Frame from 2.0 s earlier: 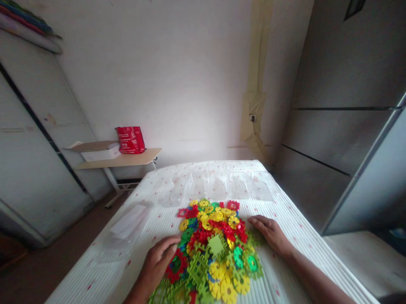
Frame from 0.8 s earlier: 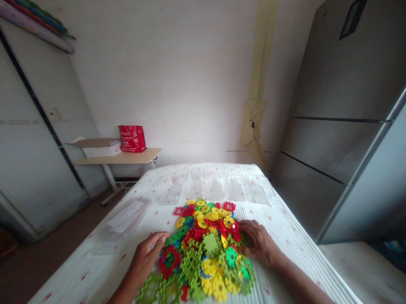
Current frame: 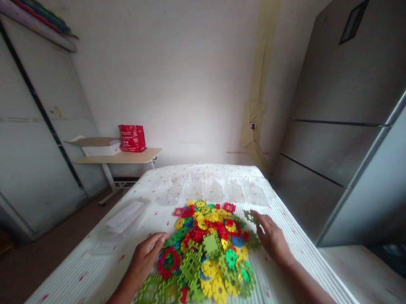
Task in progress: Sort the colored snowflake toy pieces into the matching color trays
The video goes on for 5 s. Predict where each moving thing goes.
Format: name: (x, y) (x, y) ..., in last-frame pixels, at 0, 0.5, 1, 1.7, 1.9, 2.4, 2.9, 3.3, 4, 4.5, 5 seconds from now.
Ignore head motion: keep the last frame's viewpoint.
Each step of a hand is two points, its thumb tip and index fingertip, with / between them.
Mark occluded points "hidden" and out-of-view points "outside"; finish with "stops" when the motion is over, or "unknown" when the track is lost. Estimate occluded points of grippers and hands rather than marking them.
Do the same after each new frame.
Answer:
light green round gear piece: (252, 240) (252, 240) (257, 234) (250, 240) (251, 236) (250, 241) (250, 242) (249, 243) (252, 242) (261, 185) (252, 192)
right hand: (260, 225)/(249, 213) (256, 226)/(255, 223) (266, 241)/(254, 224) (248, 251)/(243, 232) (252, 244)/(246, 228) (250, 251)/(243, 233) (254, 254)/(243, 229) (254, 252)/(244, 234) (260, 252)/(248, 235) (263, 190)/(260, 181) (258, 197)/(253, 194)

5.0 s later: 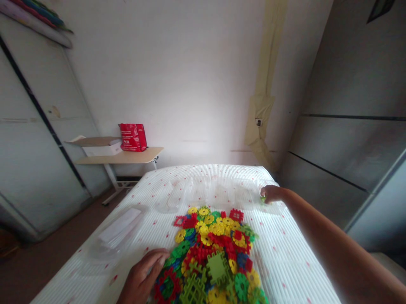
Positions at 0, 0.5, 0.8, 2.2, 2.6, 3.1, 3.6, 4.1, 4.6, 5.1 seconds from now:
yellow snowflake piece: hidden hidden (224, 224) (216, 220) (239, 192) (241, 196) (244, 200) stops
right hand: (269, 203)/(262, 199) (261, 200)/(255, 199) (231, 229)/(217, 227) (219, 217)/(221, 225) (241, 191)/(238, 190) (231, 207)/(226, 210) (214, 227)/(210, 221) (214, 219)/(209, 216) stops

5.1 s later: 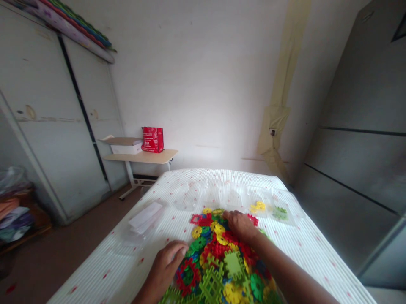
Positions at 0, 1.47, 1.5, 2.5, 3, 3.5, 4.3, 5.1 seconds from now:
green snowflake piece: (225, 222) (237, 199) (239, 203) stops
blue snowflake piece: hidden (228, 226) (228, 226) (228, 226) (233, 226) (236, 226) (224, 217) (238, 226)
right hand: (230, 220)/(225, 218) (244, 193)/(241, 189) (245, 193)/(242, 188) (233, 234)/(226, 225) (237, 235)/(233, 227) (242, 228)/(237, 228) (230, 221)/(225, 220) (244, 225)/(236, 224)

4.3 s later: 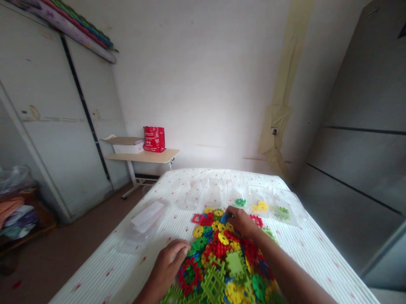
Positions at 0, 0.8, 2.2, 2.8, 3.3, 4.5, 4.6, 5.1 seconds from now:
blue snowflake piece: (226, 217) (239, 225) (245, 229) (245, 231) (225, 201) (217, 198) stops
left hand: (188, 248)/(191, 250) (188, 248)/(191, 251) (188, 248)/(192, 250) (188, 248)/(192, 251) (188, 248)/(192, 251) (186, 257)/(191, 251) (187, 259)/(191, 254) (185, 270)/(190, 264)
right hand: (232, 221)/(226, 220) (245, 224)/(238, 224) (251, 230)/(242, 228) (254, 232)/(248, 230) (227, 207)/(226, 208) (280, 243)/(277, 240) (279, 244)/(276, 240) (276, 245)/(272, 243)

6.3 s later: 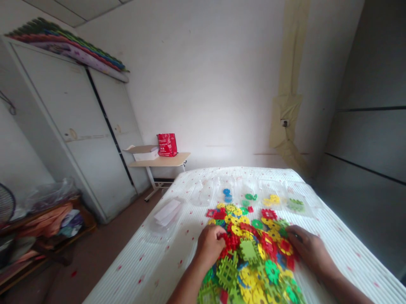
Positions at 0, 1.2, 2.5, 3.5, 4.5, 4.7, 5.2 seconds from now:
red square toothed piece: (228, 241) (203, 228) (198, 221) (197, 226) stops
left hand: (219, 240)/(227, 235) (197, 225)/(200, 216) (199, 232)/(203, 224) (193, 225)/(195, 230) (202, 230)/(192, 222) (200, 231)/(194, 223) (199, 231)/(192, 220)

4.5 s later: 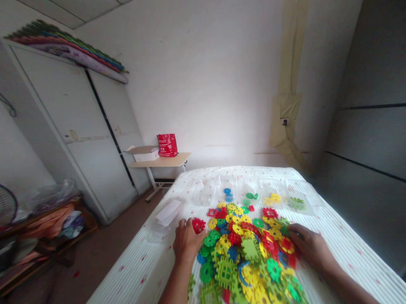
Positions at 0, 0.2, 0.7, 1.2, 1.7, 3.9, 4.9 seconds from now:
red square toothed piece: (198, 225) (198, 225) (198, 224) (198, 225) (195, 220) (206, 198) (206, 198)
light green toothed piece: (284, 231) (284, 231) (284, 231) (284, 231) (284, 231) (290, 225) (304, 192)
left hand: (204, 230)/(194, 222) (202, 231)/(195, 222) (200, 230)/(193, 219) (199, 231)/(194, 220) (197, 226)/(193, 221) (205, 279)/(206, 247) (210, 236)/(210, 222)
right hand: (289, 233)/(287, 232) (289, 232)/(287, 232) (289, 233)/(287, 232) (289, 233)/(287, 232) (289, 234)/(286, 233) (299, 230)/(291, 222) (316, 197)/(313, 197)

